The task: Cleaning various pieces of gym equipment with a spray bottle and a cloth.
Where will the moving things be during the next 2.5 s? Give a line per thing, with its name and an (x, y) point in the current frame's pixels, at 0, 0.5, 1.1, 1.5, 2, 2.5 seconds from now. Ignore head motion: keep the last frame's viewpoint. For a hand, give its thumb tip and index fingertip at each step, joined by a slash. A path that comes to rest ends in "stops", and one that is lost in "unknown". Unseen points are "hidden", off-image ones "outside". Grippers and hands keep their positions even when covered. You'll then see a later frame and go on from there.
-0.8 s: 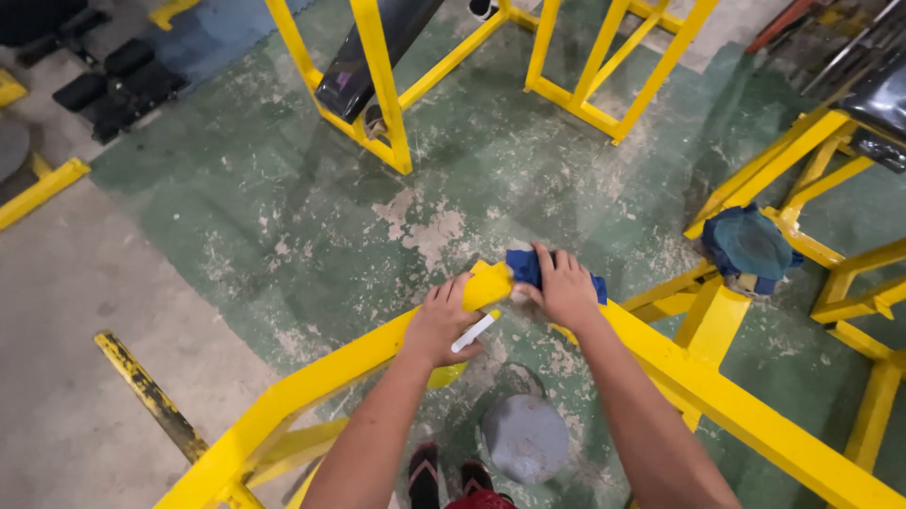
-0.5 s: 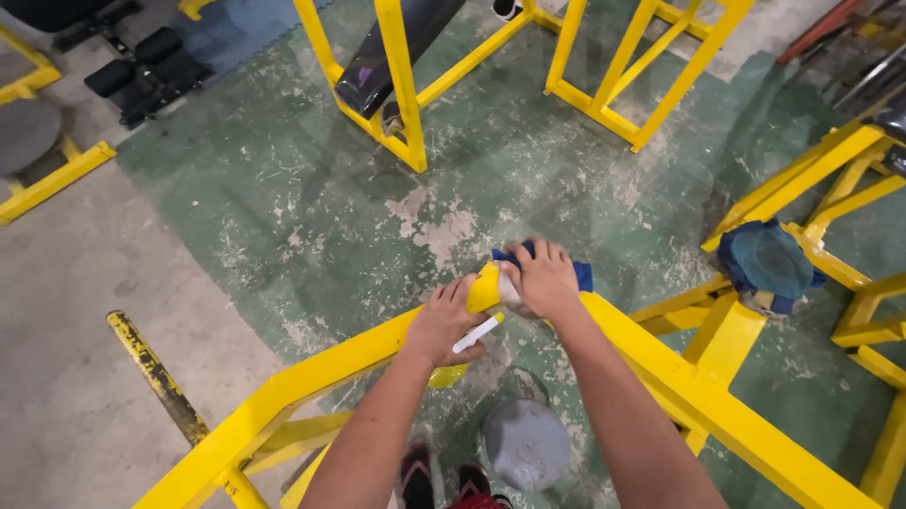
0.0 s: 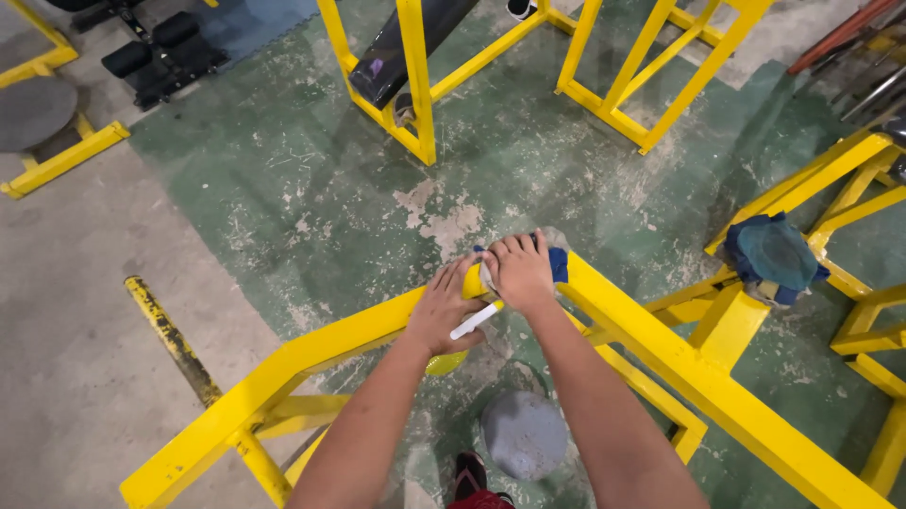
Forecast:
yellow spray bottle with white trigger head: (454, 349) (313, 431) (231, 441) outside outside outside
blue and grey cloth: (532, 263) (420, 307) (325, 344) (262, 388) (218, 415) (306, 454)
left hand: (478, 337)/(484, 308) (340, 406)/(347, 371) (226, 419)/(217, 384) (153, 487)/(156, 443) (193, 490)/(194, 458) (214, 492)/(212, 468)
right hand: (487, 256)/(495, 249) (369, 306)/(383, 298) (281, 368)/(274, 345) (235, 429)/(224, 412) (213, 447)/(201, 403) (303, 480)/(323, 430)

